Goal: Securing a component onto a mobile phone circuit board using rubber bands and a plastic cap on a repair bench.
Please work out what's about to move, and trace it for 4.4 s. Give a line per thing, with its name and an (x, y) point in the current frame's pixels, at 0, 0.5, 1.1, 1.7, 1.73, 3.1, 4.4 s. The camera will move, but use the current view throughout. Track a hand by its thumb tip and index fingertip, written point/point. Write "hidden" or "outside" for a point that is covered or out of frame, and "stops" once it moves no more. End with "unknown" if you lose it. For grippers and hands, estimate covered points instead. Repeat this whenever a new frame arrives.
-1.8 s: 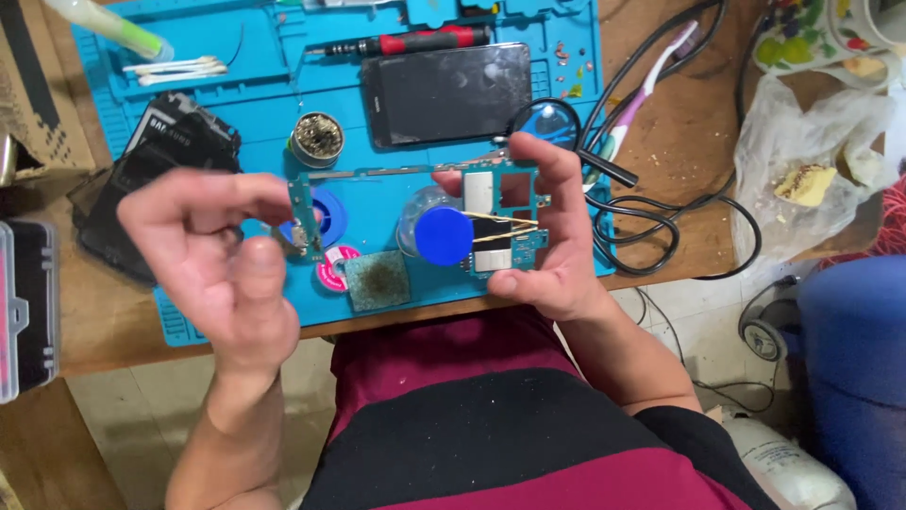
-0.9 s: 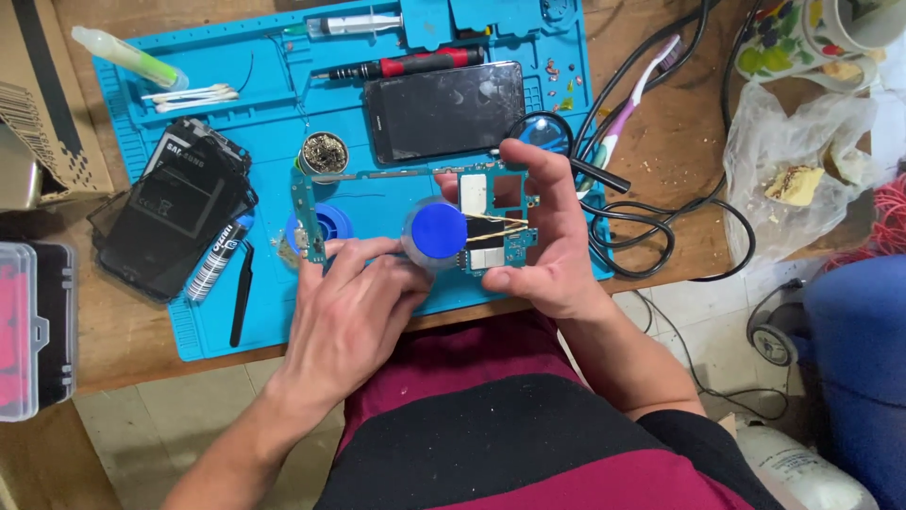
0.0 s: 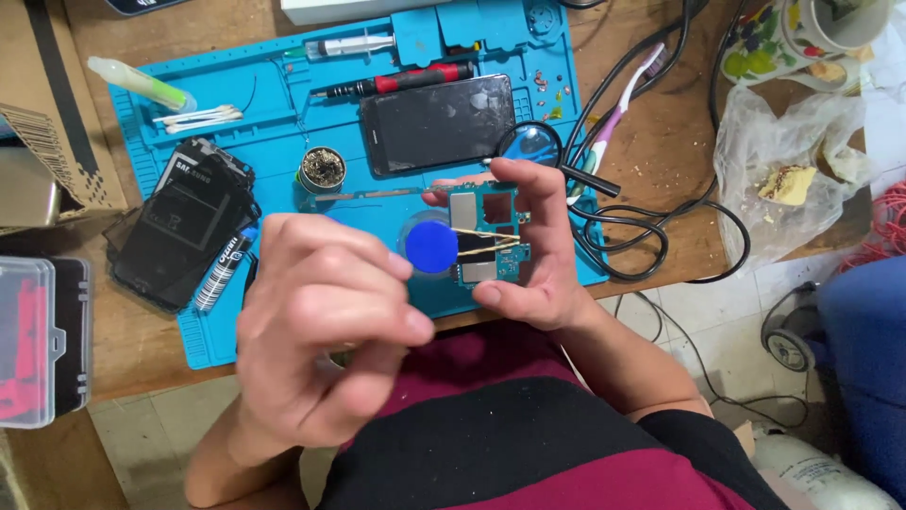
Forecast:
green phone circuit board: (478, 227) (472, 234) (470, 238) (482, 234) (483, 234) (470, 252) (465, 248)
small clear bottle with blue cap: (430, 245) (425, 253) (426, 260) (430, 275) (431, 274) (427, 272) (411, 260)
tan rubber band: (488, 242) (482, 246) (481, 249) (491, 250) (494, 249) hidden (473, 258)
tan rubber band: hidden (403, 276) (419, 272) (460, 273) (460, 272) (530, 256) (476, 257)
left hand: (397, 322)/(415, 328) (409, 264)/(392, 246) (411, 234)/(387, 240) (479, 292)/(457, 255) (484, 295)/(457, 246) (446, 280)/(434, 237) (440, 273)/(428, 221)
right hand: (479, 291)/(493, 174) (475, 294)/(484, 179) (472, 301)/(482, 186) (476, 297)/(489, 184) (478, 296)/(489, 182) (524, 245)/(538, 257) (505, 297)/(514, 277)

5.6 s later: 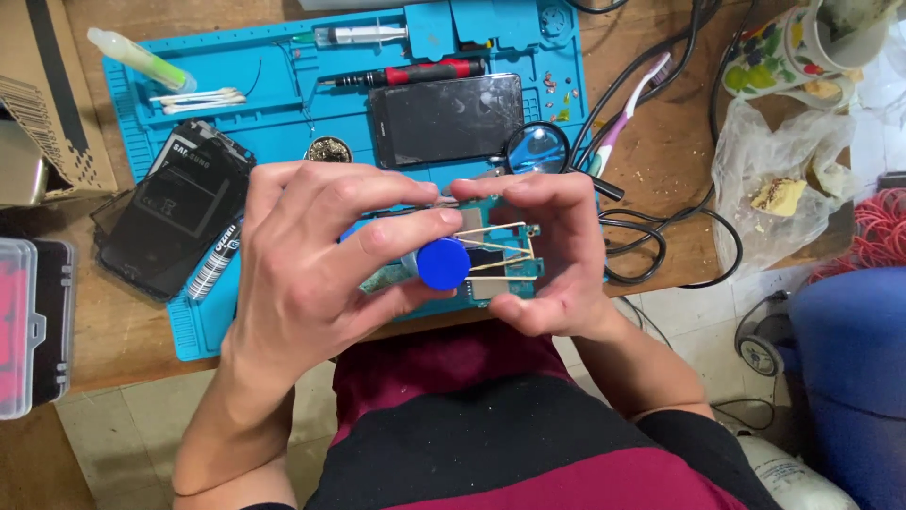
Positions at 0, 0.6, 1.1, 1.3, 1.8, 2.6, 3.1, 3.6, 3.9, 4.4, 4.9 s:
green phone circuit board: (488, 244) (476, 241) (482, 232) (475, 230) (479, 230) (479, 228) (483, 225) (483, 231) (484, 243) (485, 244) (497, 257)
small clear bottle with blue cap: (440, 262) (436, 257) (436, 247) (432, 245) (433, 242) (439, 242) (438, 238) (440, 240) (439, 257) (437, 256) (452, 272)
tan rubber band: (501, 255) (492, 251) (495, 242) (488, 240) (492, 240) (495, 237) (498, 232) (499, 235) (497, 255) (498, 254) (515, 265)
tan rubber band: (498, 231) (487, 230) (491, 219) (482, 215) (487, 214) (489, 212) (491, 208) (492, 213) (492, 229) (491, 227) (507, 239)
left hand: (457, 267)/(452, 216) (456, 285)/(427, 191) (451, 281)/(410, 187) (452, 280)/(407, 181) (443, 277)/(384, 163) (434, 288)/(406, 211) (325, 266)/(309, 237) (293, 247)/(307, 229) (290, 232)/(302, 221) (472, 303)/(447, 170) (469, 305)/(463, 202)
right hand: (496, 303)/(516, 200) (496, 297)/(509, 201) (500, 304)/(521, 181) (497, 295)/(513, 187) (481, 293)/(507, 176) (503, 285)/(508, 166) (498, 287)/(508, 163) (495, 288)/(507, 172) (493, 303)/(516, 199) (504, 297)/(514, 184) (517, 324)/(519, 171)

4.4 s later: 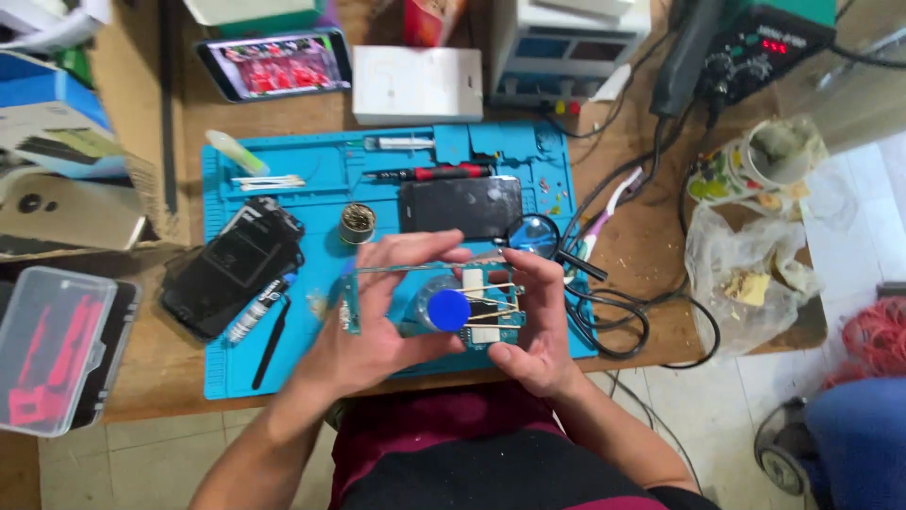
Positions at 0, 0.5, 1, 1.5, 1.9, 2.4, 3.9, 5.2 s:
green phone circuit board: (484, 300) (492, 309) (476, 309) (494, 305) (487, 303) (462, 298) (496, 298) (490, 300)
small clear bottle with blue cap: (446, 307) (457, 319) (439, 321) (461, 316) (454, 311) (426, 318) (457, 304) (453, 308)
tan rubber band: (494, 309) (506, 315) (486, 315) (507, 309) (500, 306) (474, 305) (503, 304) (502, 306)
tan rubber band: (490, 288) (501, 295) (482, 296) (500, 292) (491, 287) (467, 286) (499, 283) (496, 284)
left hand: (471, 346)/(457, 241) (468, 345)/(469, 265) (445, 344)/(451, 266) (452, 353)/(444, 252) (435, 341)/(427, 265) (440, 345)/(431, 279) (414, 25)/(427, 35) (412, 9)/(420, 12)
right hand: (498, 346)/(511, 258) (506, 362)/(513, 246) (477, 368)/(477, 267) (501, 369)/(508, 266) (495, 363)/(498, 262) (475, 361)/(455, 250) (476, 351)/(497, 258) (482, 346)/(489, 256)

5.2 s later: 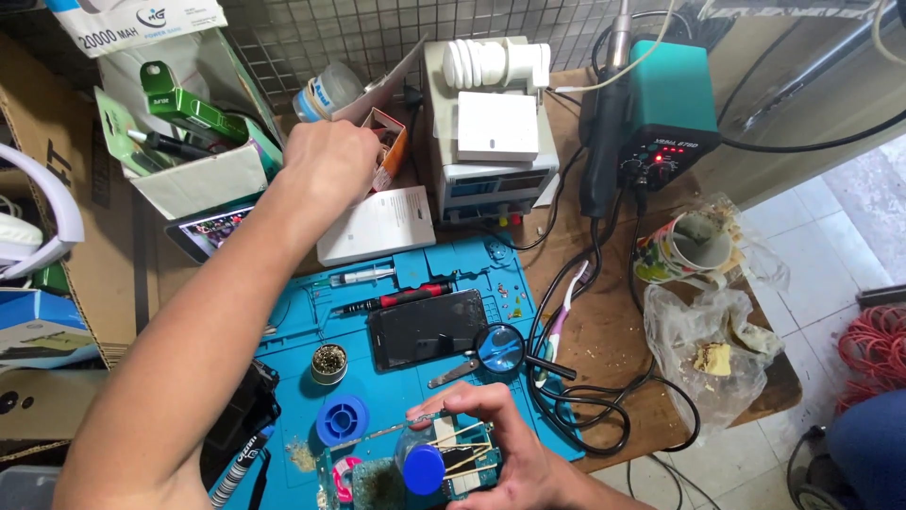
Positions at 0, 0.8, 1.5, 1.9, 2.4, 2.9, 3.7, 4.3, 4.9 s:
green phone circuit board: (457, 450) (460, 448) (464, 431) (460, 435) (457, 439) (458, 440) (451, 448) (449, 435) (439, 442)
small clear bottle with blue cap: (422, 466) (425, 463) (431, 442) (426, 446) (425, 450) (426, 449) (420, 463) (417, 445) (399, 459)
tan rubber band: (469, 455) (472, 452) (474, 437) (470, 440) (468, 446) (468, 445) (463, 455) (457, 441) (446, 448)
tan rubber band: (460, 432) (461, 430) (466, 415) (463, 422) (461, 425) (462, 425) (456, 434) (446, 422) (443, 425)
tan rubber band: hidden hidden hidden (273, 462) (289, 492) outside (325, 461) (405, 461) (411, 440)
left hand: (359, 166)/(367, 163) (393, 166)/(389, 169) (345, 236)/(307, 258) (258, 467)/(249, 457) outside (304, 503)/(299, 499) (309, 460)/(301, 450) (419, 469)/(417, 464) (441, 499)/(407, 436)
right hand: (455, 504)/(451, 402) (458, 504)/(454, 403) (452, 489)/(463, 389) (449, 494)/(458, 394) (445, 502)/(457, 398) (445, 500)/(457, 397) (440, 507)/(449, 405) (434, 489)/(455, 393) (436, 508)/(440, 396)

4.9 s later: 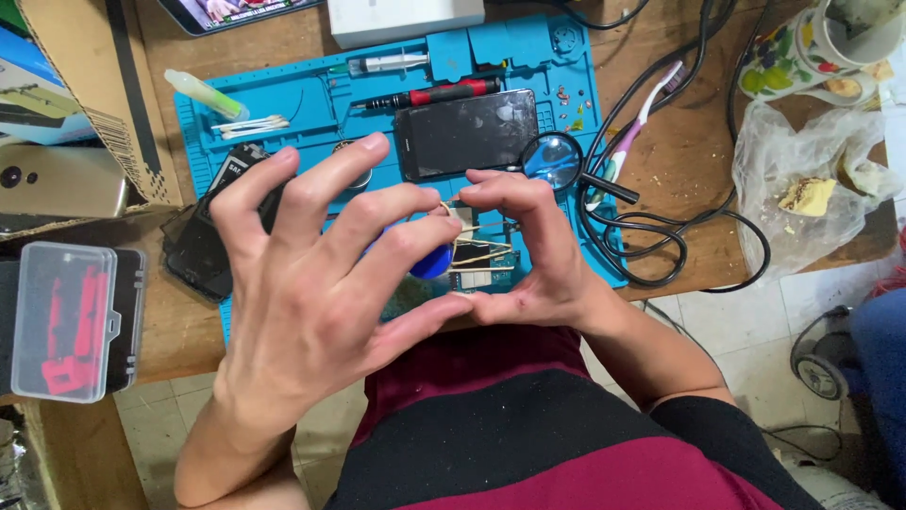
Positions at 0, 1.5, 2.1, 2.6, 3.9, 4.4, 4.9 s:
small clear bottle with blue cap: (430, 259) (452, 252) (446, 255) (429, 251) (438, 244) (438, 248) (419, 243)
tan rubber band: (484, 252) (502, 241) (497, 247) (485, 247) (494, 244) (493, 243) (478, 250)
tan rubber band: (449, 224) (451, 217) (435, 270) (419, 277) (455, 267) (450, 270) (435, 265)
left hand: (481, 289)/(444, 219) (427, 252)/(421, 252) (410, 332)/(402, 322) (376, 341)/(397, 330) (429, 317)/(431, 311) (448, 307)/(449, 311) (419, 262)/(400, 287)
right hand: (469, 310)/(480, 196) (449, 298)/(490, 193) (440, 296)/(493, 203) (435, 282)/(482, 212) (441, 283)/(493, 204) (441, 283)/(489, 204) (432, 280)/(481, 214)

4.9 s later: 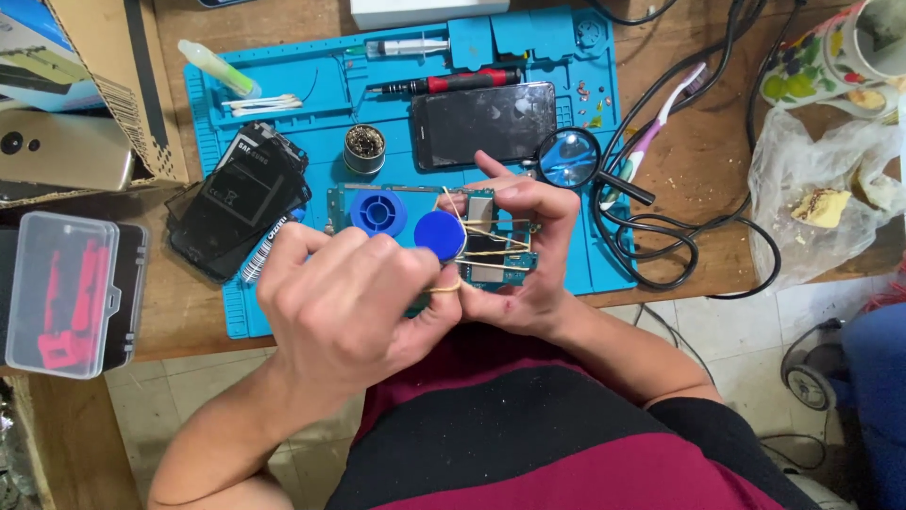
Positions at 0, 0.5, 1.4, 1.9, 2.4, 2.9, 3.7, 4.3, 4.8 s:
small clear bottle with blue cap: (439, 235) (439, 236) (438, 238) (431, 234) (431, 239) (436, 237) (433, 253) (443, 250) (433, 255)
tan rubber band: (498, 245) (496, 261) (493, 262) (488, 259) (489, 260) (492, 258) (490, 264) (496, 263) (486, 271)
tan rubber band: (495, 221) (493, 274) (490, 276) (485, 272) (486, 275) (489, 272) (487, 278) (493, 283) hidden
tan rubber band: (456, 258) (430, 261) (453, 223) (415, 217) (442, 213) (410, 250) (431, 280) (450, 222) (434, 219)
left hand: (440, 254)/(419, 279) (413, 263)/(421, 230) (430, 254)/(386, 286) (390, 248)/(393, 250) (422, 264)/(414, 274) (422, 264)/(380, 271) (419, 371)/(416, 425) (447, 296)/(436, 306) (443, 314)/(406, 335)
right hand: (449, 273)/(504, 209) (443, 282)/(500, 220) (444, 297)/(499, 221) (440, 282)/(496, 218) (436, 279)/(496, 221) (439, 276)/(499, 218) (441, 277)/(493, 229) (469, 336)/(519, 222) (451, 285)/(434, 283)

